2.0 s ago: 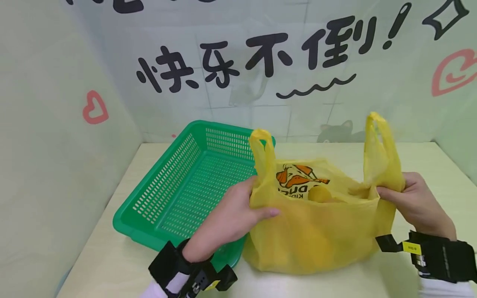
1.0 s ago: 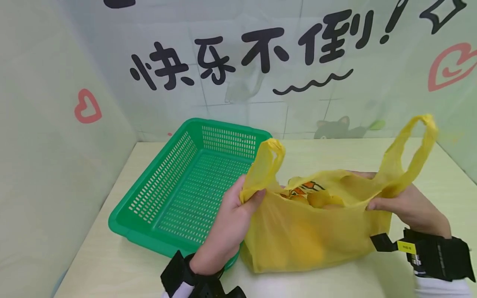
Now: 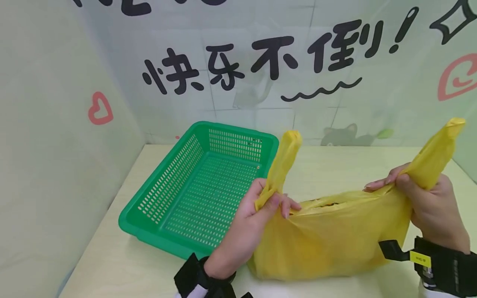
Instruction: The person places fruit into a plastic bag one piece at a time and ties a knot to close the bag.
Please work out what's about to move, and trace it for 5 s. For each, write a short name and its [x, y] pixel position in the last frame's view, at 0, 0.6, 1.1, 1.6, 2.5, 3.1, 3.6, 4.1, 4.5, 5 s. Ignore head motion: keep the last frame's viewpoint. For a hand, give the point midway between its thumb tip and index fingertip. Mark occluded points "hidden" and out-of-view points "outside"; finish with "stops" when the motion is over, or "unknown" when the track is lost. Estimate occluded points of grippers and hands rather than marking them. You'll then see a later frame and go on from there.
yellow plastic bag of fruit: [328, 234] [327, 236] [328, 242] [329, 238] [318, 249] [318, 247] [319, 246] stops
left hand: [277, 190] [277, 181] [291, 182] [287, 171] [324, 177] [319, 188] [316, 180] [312, 183] [318, 187] [317, 184]
right hand: [383, 178] [386, 179] [371, 179] [367, 171] [325, 179] [313, 190] [318, 179] [325, 181] [324, 183] [315, 182]

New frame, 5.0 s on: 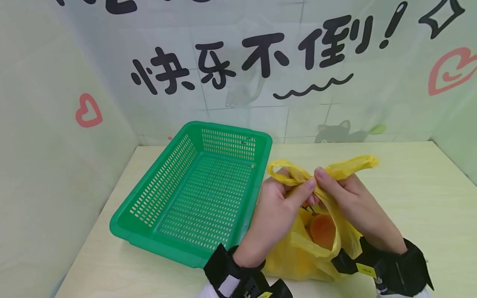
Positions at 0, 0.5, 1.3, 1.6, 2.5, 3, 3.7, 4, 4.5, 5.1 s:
yellow plastic bag of fruit: [312, 242] [311, 241] [310, 246] [308, 246] [313, 247] [311, 245] [301, 241] [300, 243] [301, 243] [302, 240]
left hand: [310, 183] [306, 187] [314, 195] [311, 195] [312, 207] [306, 193] [291, 184] [295, 183] [289, 189] [286, 188]
right hand: [308, 180] [313, 179] [315, 187] [313, 188] [311, 219] [305, 200] [306, 188] [306, 189] [308, 191] [310, 190]

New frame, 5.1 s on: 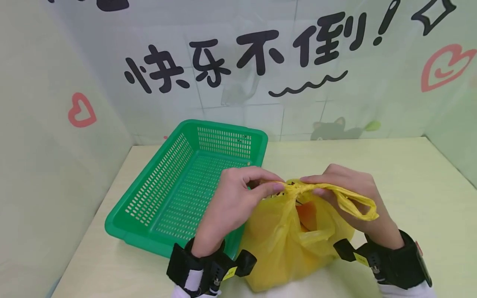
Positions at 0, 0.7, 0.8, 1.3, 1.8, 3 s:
left hand: [280, 186] [275, 174] [268, 173] [263, 179] [254, 176] unknown
right hand: [305, 187] [327, 185] [327, 187] [342, 190] [349, 198] unknown

